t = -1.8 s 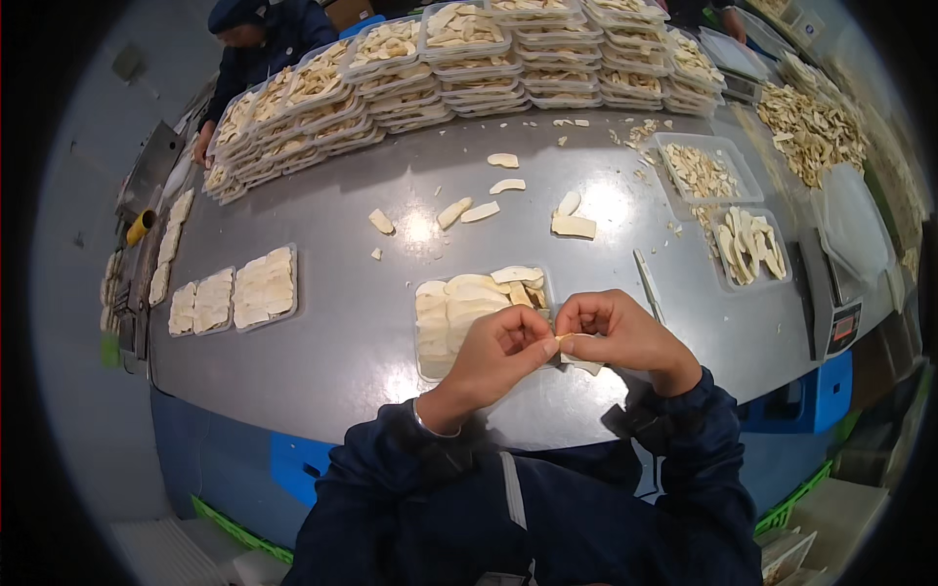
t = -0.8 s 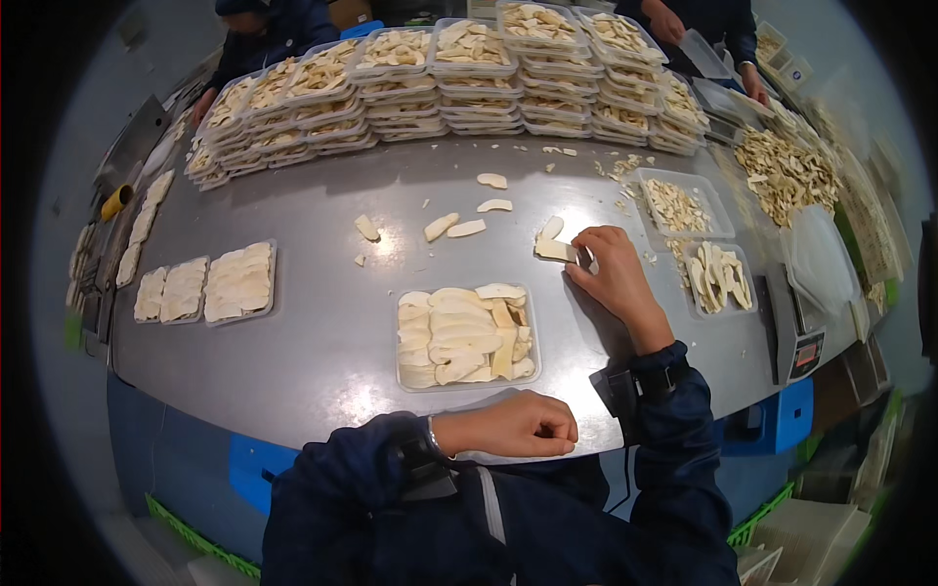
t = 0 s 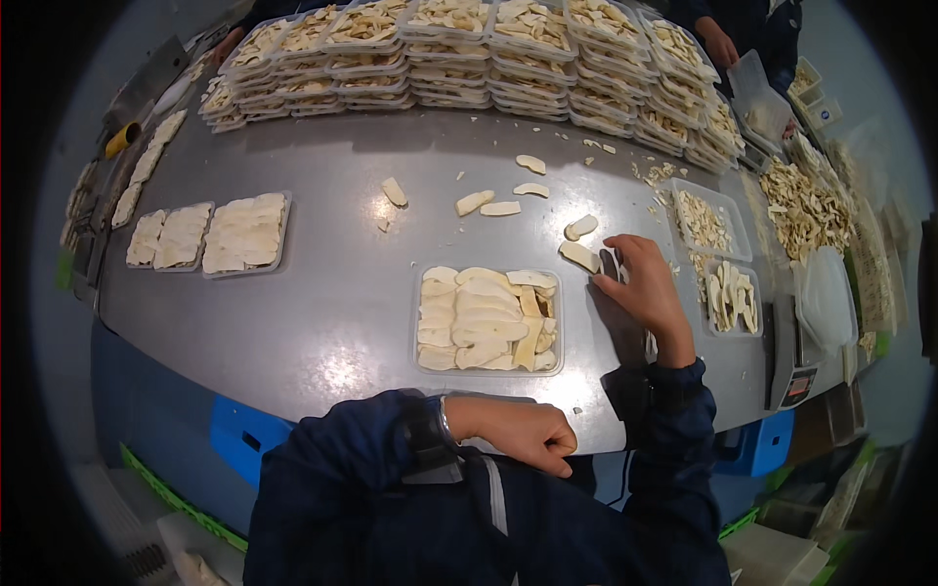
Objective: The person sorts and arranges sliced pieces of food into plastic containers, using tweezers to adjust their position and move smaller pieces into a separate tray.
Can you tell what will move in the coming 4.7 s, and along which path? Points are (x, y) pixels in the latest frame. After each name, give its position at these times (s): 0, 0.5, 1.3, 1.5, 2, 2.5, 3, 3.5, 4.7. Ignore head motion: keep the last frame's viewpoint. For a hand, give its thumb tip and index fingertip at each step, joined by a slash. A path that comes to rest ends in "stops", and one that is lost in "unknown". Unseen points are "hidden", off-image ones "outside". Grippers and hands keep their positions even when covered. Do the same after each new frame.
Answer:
metal tweezers: (649, 340) (649, 340) (649, 340) (649, 340) (649, 340) (652, 324) (654, 312) (655, 301) (559, 309)
rectangular cream slice: (579, 256) (577, 263) (482, 355) stops
left hand: (565, 474)/(532, 445) (567, 475)/(537, 448) (557, 480)/(540, 463) (557, 481)/(539, 465) (558, 482)/(541, 462) (558, 481)/(540, 460) (536, 440)/(502, 430) (425, 296)/(410, 302) (463, 341)/(452, 329)
right hand: (603, 275)/(610, 248) (598, 281)/(603, 263) (514, 372)/(513, 344) (515, 373)/(518, 339) (570, 331)/(567, 313) (583, 325)/(580, 308) (606, 305)/(605, 288) (651, 323)/(664, 309) (533, 318)/(548, 303)

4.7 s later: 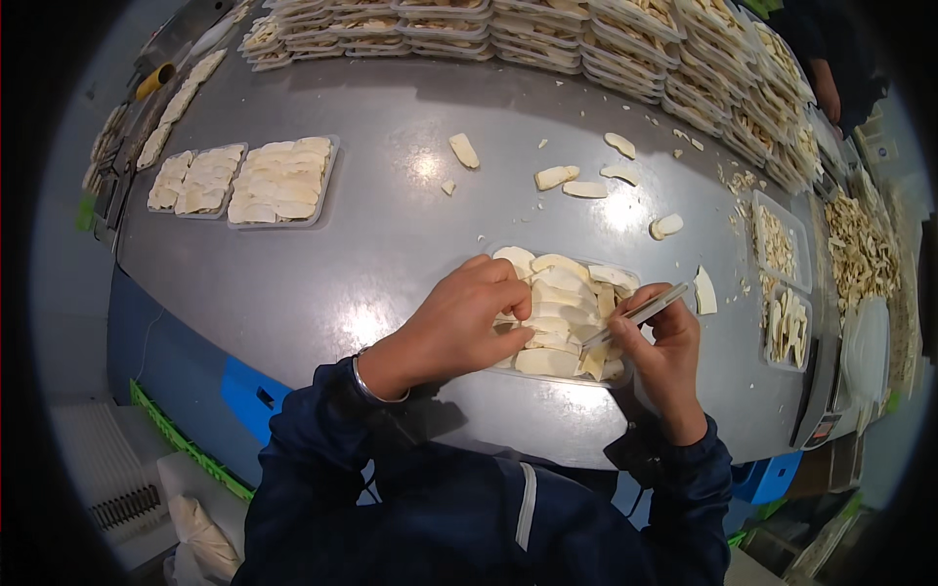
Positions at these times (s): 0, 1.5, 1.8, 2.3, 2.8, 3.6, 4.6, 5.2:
metal tweezers: (636, 315) (624, 301) (608, 316) (607, 321) (721, 352) hidden hidden (727, 330)
broad white tapered slice: (705, 292) (705, 292) (705, 292) (705, 292) (705, 292) (680, 306) (673, 324) (565, 368)
rectangular cream slice: (547, 362) (547, 362) (547, 362) (546, 367) (683, 386) stops
left hand: (526, 335)/(515, 321) (522, 324)/(514, 316) (516, 290)/(498, 288) (512, 283)/(494, 281) (503, 266)/(487, 266) (500, 259)/(484, 261) (491, 242)/(477, 250) (500, 247)/(485, 252)
right hand: (607, 321)/(625, 307) (595, 308)/(612, 298) (576, 327)/(594, 313) (578, 328)/(595, 318) (707, 354)/(716, 342) (695, 308)/(689, 284) (672, 343)/(686, 311) (584, 385)/(596, 351)

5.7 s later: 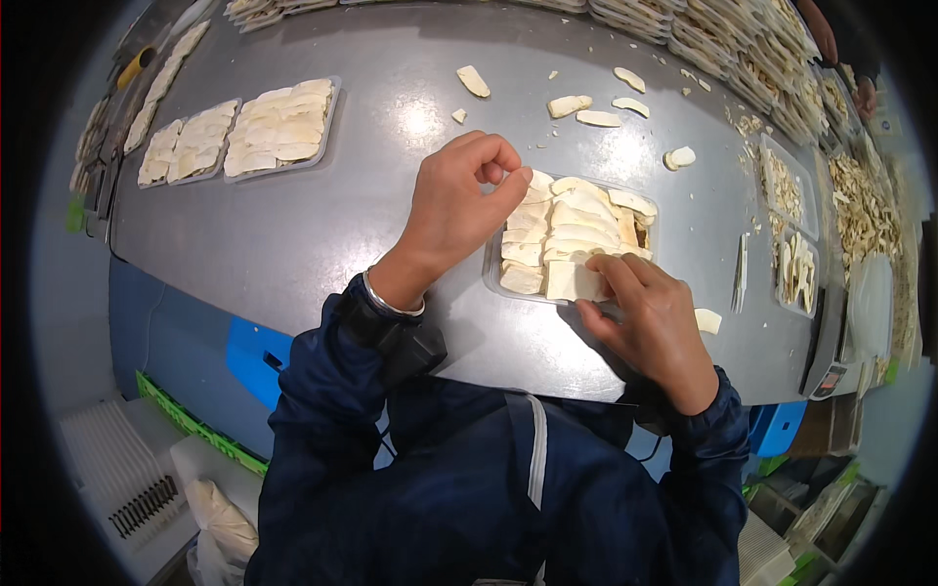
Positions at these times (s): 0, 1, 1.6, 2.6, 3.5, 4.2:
rectangular cream slice: (706, 321) (699, 306) (648, 215) (681, 178) hidden hidden
short rounded brown-edged slice: (679, 158) (679, 158) (679, 158) (679, 158) (681, 179) (684, 174)
left hand: (525, 178)/(509, 178) (500, 164)/(486, 172) (454, 109)/(447, 123) (431, 97)/(425, 113) (435, 98)/(429, 114) (438, 101)/(431, 115)
right hand: (585, 305)/(599, 269) (704, 324)/(711, 311) (662, 241)/(670, 219) (685, 195)/(693, 181) (676, 206)/(680, 184) (639, 214)/(645, 193)

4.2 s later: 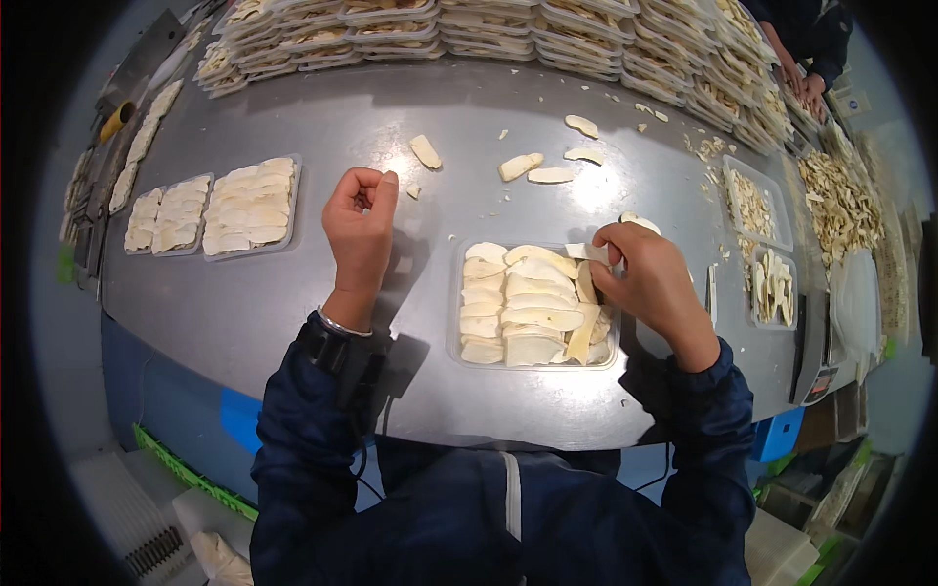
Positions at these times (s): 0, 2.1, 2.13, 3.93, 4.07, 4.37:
right hand: (600, 265)/(604, 244) (611, 251)/(611, 249) (618, 247)/(618, 246) (609, 271)/(616, 272) (600, 279)/(608, 274) (598, 275)/(611, 268)

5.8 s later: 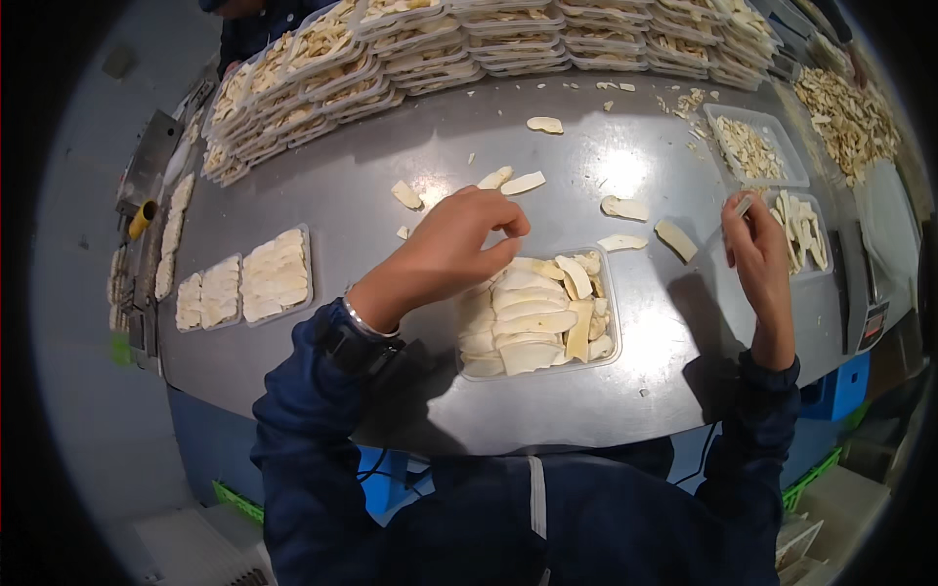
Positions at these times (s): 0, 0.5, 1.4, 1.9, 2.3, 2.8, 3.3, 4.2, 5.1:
metal tweezers: (740, 209) (640, 241) (616, 254) (595, 312) (595, 311) (592, 310) (592, 312) (593, 311) (612, 261)
left hand: (514, 244)/(515, 233) (548, 255)/(546, 249) (545, 254)/(545, 249) (547, 246)/(547, 240) (558, 244)/(556, 239) (559, 247)/(560, 243) (564, 242)/(588, 247) (572, 248)/(596, 256) (418, 247)/(432, 235)
right hand: (721, 218)/(724, 226) (624, 238)/(629, 240) (596, 265)/(607, 254) (598, 315)/(596, 304) (600, 311)/(599, 300) (604, 313)/(594, 301) (606, 315)/(592, 302) (606, 315)/(594, 300) (601, 268)/(613, 258)

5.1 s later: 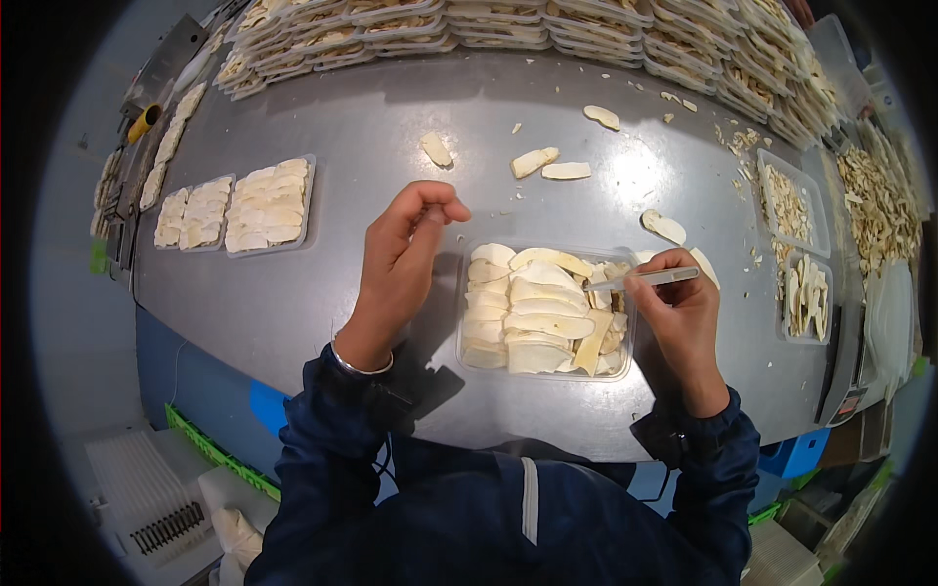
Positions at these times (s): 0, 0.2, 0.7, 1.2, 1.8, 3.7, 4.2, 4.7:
metal tweezers: (645, 280) (643, 282) (643, 281) (643, 282) (642, 283) (644, 287) (645, 282) (752, 272)
left hand: (438, 209)/(457, 200) (418, 204)/(434, 185) (420, 203)/(431, 177) (423, 206)/(433, 178) (427, 207)/(433, 179) (432, 210)/(439, 182) (434, 212)/(440, 182) (423, 204)/(425, 179)
right hand: (625, 280)/(639, 273) (623, 283)/(637, 276) (624, 281)/(637, 276) (622, 282)/(638, 276) (622, 283)/(637, 279) (622, 288)/(637, 283) (628, 282)/(643, 275) (754, 262)/(769, 243)

